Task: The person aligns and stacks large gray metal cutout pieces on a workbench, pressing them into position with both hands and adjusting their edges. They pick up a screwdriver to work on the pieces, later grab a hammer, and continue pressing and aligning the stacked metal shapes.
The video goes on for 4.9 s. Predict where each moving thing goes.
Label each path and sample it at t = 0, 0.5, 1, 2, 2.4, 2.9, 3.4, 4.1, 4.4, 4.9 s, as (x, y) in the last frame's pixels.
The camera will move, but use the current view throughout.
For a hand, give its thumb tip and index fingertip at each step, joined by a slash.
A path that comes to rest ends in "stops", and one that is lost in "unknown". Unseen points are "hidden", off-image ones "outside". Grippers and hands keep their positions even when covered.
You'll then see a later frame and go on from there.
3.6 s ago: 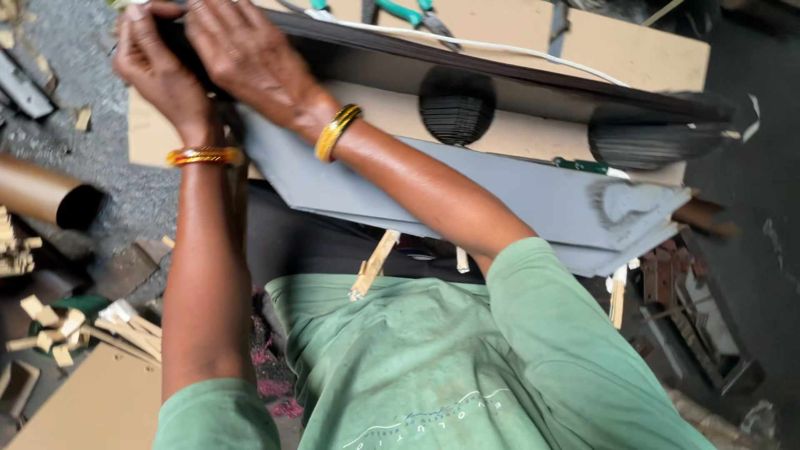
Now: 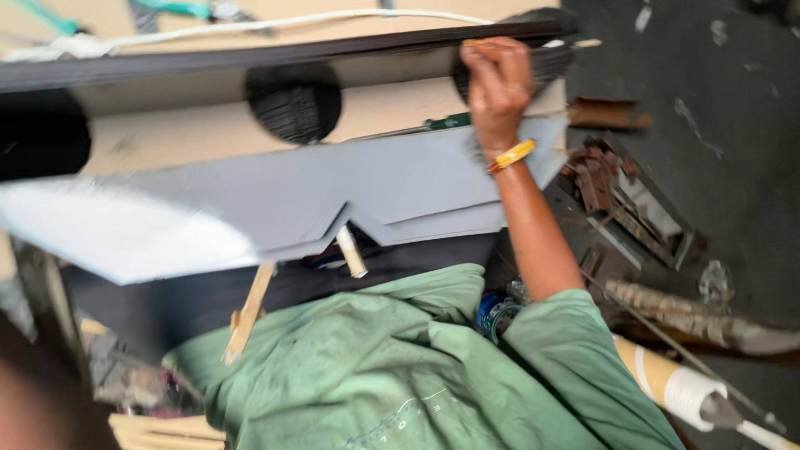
green-handled screwdriver: (428, 125) (428, 125) (428, 125) (403, 99) (389, 86) outside outside outside outside outside
right hand: (476, 60)/(467, 49) (466, 61)/(463, 47) (470, 109)/(473, 106) (440, 100)/(451, 71) (451, 73)/(461, 54) (65, 11)/(74, 2) outside outside outside outside

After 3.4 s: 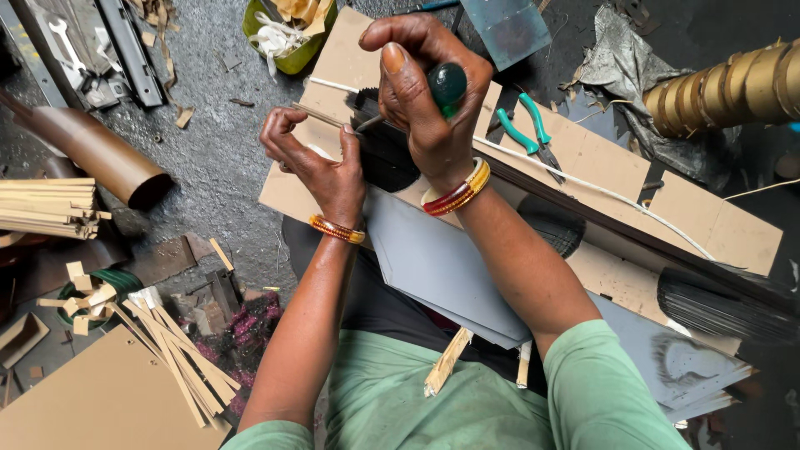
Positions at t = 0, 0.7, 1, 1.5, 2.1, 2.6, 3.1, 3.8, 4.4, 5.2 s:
green-handled screwdriver: (438, 89) (380, 45) (414, 59) (376, 86) (392, 101) (761, 357) outside outside outside outside
thin wooden stick: (325, 117) (314, 114) (318, 115) (149, 43) (331, 120) hidden hidden hidden hidden hidden
thin wooden stick: (798, 342) (798, 342) (798, 342) (798, 342) (798, 342) (798, 342) hidden hidden (780, 345) (761, 333)
left hand: (347, 132)/(300, 116) (315, 93)/(285, 73) (306, 113)/(310, 96) (129, 50)/(138, 57) (321, 116)/(333, 107) (655, 344)/(656, 310) outside outside outside outside
right hand: (393, 53)/(376, 49) (336, 18)/(341, 25) (371, 24)/(372, 38) (332, 61)/(345, 71) (340, 75)/(348, 82) outside (770, 369)/outside (768, 378)/outside (763, 344)/(776, 331) (750, 334)/(751, 325)

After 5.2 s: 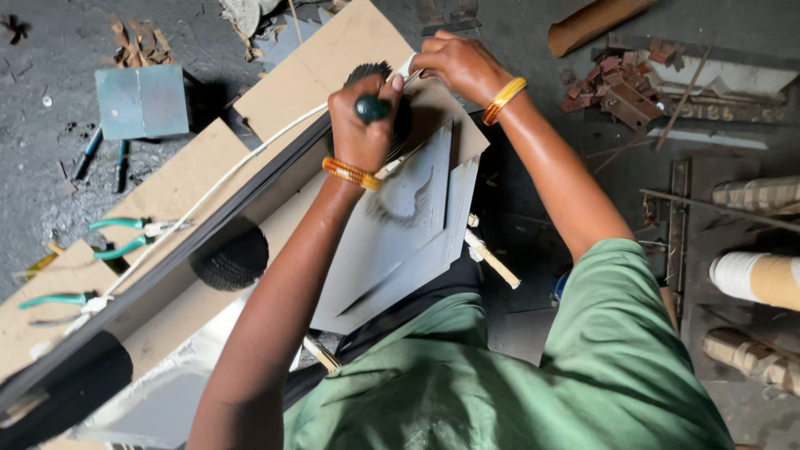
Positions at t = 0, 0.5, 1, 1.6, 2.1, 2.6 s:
green-handled screwdriver: (371, 110) (332, 188) (328, 213) (328, 213) hidden hidden
notched gray metal sheet: (328, 281) (328, 281) (181, 388) (142, 427) outside outside
left hand: (400, 72)/(378, 108) (356, 180)/(335, 153) (402, 269)/(361, 201) (404, 267)/(355, 197) (292, 248)/(270, 212) (203, 352)/(179, 336)
right hand: (429, 72)/(417, 69) (485, 103)/(459, 92) (470, 115)/(451, 114) (461, 97)/(454, 82) (426, 190)/(423, 174) (461, 149)/(465, 135)

